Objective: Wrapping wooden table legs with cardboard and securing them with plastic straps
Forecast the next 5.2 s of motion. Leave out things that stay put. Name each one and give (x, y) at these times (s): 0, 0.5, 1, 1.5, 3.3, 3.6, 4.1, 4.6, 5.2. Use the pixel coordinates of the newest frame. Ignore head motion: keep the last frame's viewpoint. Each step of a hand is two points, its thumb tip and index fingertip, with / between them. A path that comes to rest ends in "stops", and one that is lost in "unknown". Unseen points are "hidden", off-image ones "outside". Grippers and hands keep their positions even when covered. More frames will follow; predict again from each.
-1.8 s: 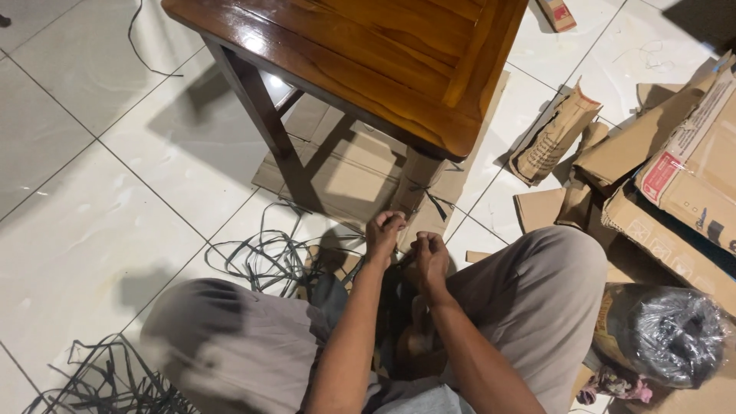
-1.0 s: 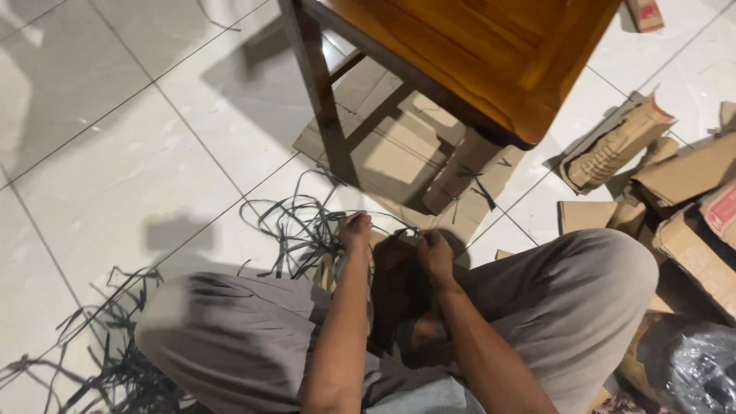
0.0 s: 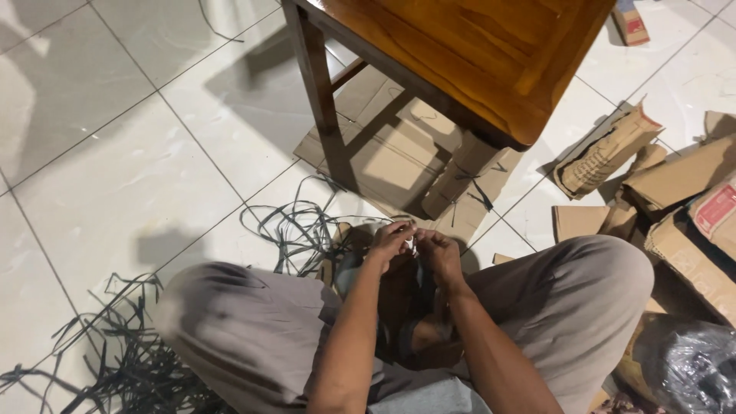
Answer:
black plastic strap: (405, 224) (423, 231) (431, 231) (428, 212) (437, 197) (433, 214) (430, 231) stops
left hand: (416, 228)/(410, 225) (412, 216)/(411, 220) (431, 222)/(429, 224) (420, 211)/(419, 202) (418, 192)/(419, 196) (418, 206)/(414, 208) (429, 223)/(429, 220) (435, 229)/(431, 229) (426, 234)/(425, 229)
right hand: (420, 235)/(419, 237) (447, 252)/(454, 246) (441, 237)/(440, 242) (487, 236)/(486, 244) (467, 198)/(462, 200) (457, 210)/(457, 215) (436, 233)/(434, 234) (428, 242)/(430, 242) (438, 225)/(438, 229)

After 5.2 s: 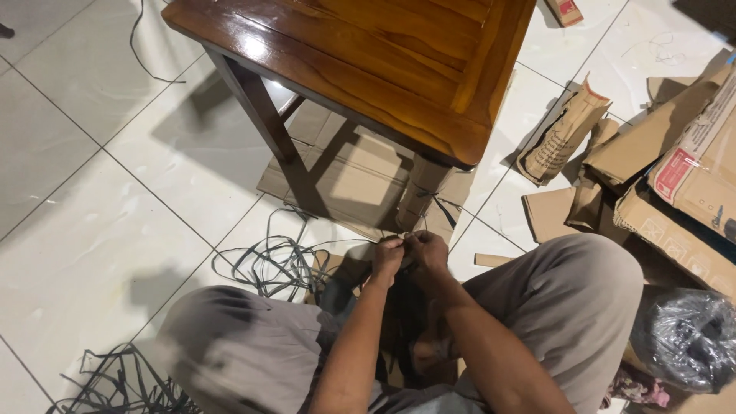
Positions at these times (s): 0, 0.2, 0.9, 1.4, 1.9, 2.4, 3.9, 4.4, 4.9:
left hand: (404, 244)/(403, 239) (404, 247)/(404, 239) (406, 242)/(406, 243) (405, 242)/(407, 242) (403, 241)/(405, 240) (407, 229)/(407, 228) (407, 237)/(413, 231) stops
right hand: (411, 235)/(413, 239) (407, 236)/(409, 240) (411, 245)/(411, 237) (412, 252)/(409, 235) (412, 241)/(409, 239) stops

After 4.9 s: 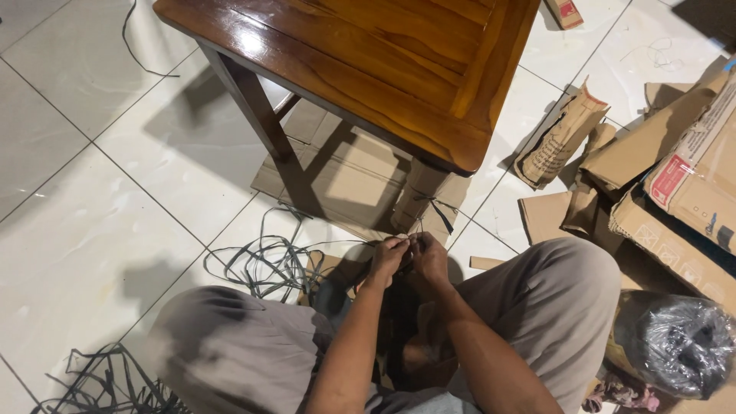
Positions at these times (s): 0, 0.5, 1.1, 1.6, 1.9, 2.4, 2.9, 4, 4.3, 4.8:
left hand: (408, 238)/(406, 239) (392, 229)/(392, 230) (403, 240)/(410, 235) (393, 229)/(396, 232) (391, 227)/(394, 230) (406, 236)/(412, 236) (405, 240)/(416, 231) (404, 237)/(407, 243) (404, 234)/(407, 241) (408, 230)/(407, 232)
right hand: (411, 241)/(410, 240) (416, 235)/(418, 237) (420, 229)/(426, 230) (420, 235)/(426, 236) (416, 243)/(422, 238) (422, 233)/(423, 238) (419, 235)/(425, 238) (414, 236)/(412, 231) stops

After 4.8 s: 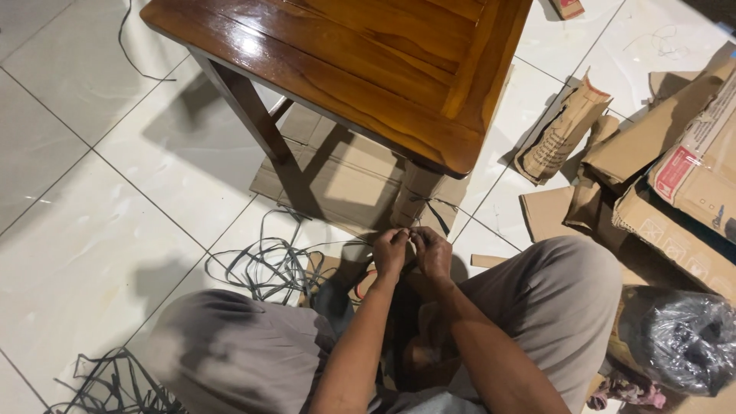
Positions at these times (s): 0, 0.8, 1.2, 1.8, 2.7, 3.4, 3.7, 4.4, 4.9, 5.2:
left hand: (407, 230)/(406, 232) (408, 231)/(407, 231) (407, 231)/(408, 231) (403, 234)/(409, 230) (405, 234)/(407, 229) (404, 233)/(404, 231) (402, 232)/(402, 231) (401, 232)/(402, 231) (388, 226)/(388, 229) (393, 227)/(392, 229)
right hand: (413, 236)/(411, 232) (415, 231)/(419, 233) (413, 232)/(412, 231) (410, 235)/(412, 230) (408, 234)/(410, 231) (410, 236)/(410, 234) (413, 235)/(413, 231) (417, 234)/(421, 234) (424, 235)/(429, 231) (421, 236)/(420, 232)

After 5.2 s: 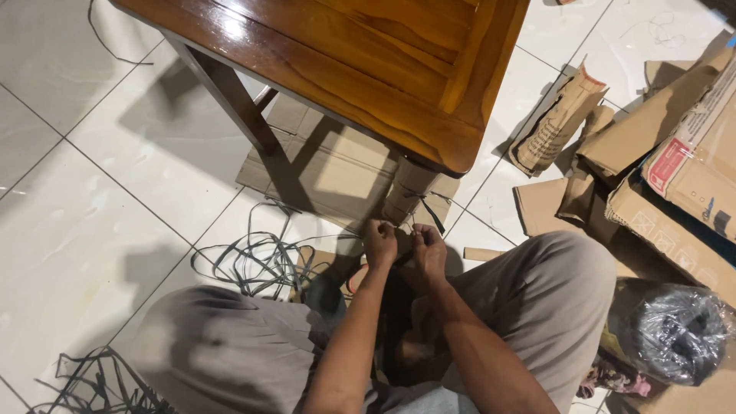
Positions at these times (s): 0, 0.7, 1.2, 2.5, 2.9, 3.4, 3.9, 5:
right hand: (416, 233)/(415, 229) (408, 229)/(414, 230) (417, 222)/(418, 223) (401, 227)/(401, 225) stops

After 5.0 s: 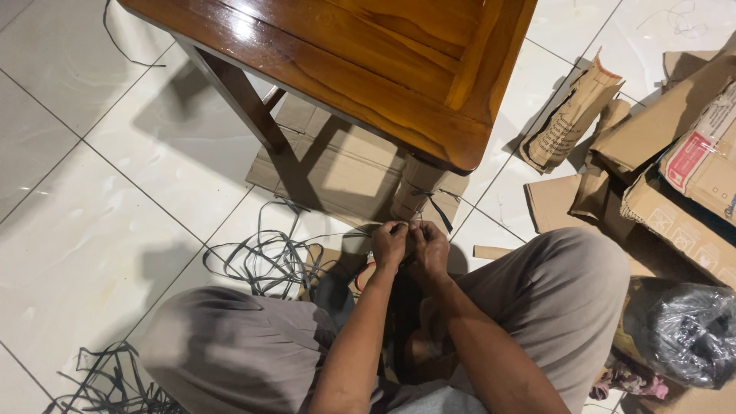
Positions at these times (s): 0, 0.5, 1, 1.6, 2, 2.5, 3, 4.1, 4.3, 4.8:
left hand: (405, 225)/(404, 225) (406, 224)/(405, 225) (404, 224)/(404, 224) (404, 228)/(407, 224) (403, 228)/(406, 223) (403, 226)/(405, 225) (405, 226)/(405, 225) (397, 223)/(397, 221) (397, 223)/(399, 222) (384, 215)/(388, 216)
right hand: (412, 227)/(411, 228) (411, 229)/(412, 227) (409, 231)/(411, 226) (412, 226)/(410, 224) (411, 225)/(409, 222) (407, 226)/(405, 222) (408, 228)/(408, 226) (415, 230)/(422, 227) (416, 238)/(418, 234) (420, 234)/(426, 228)

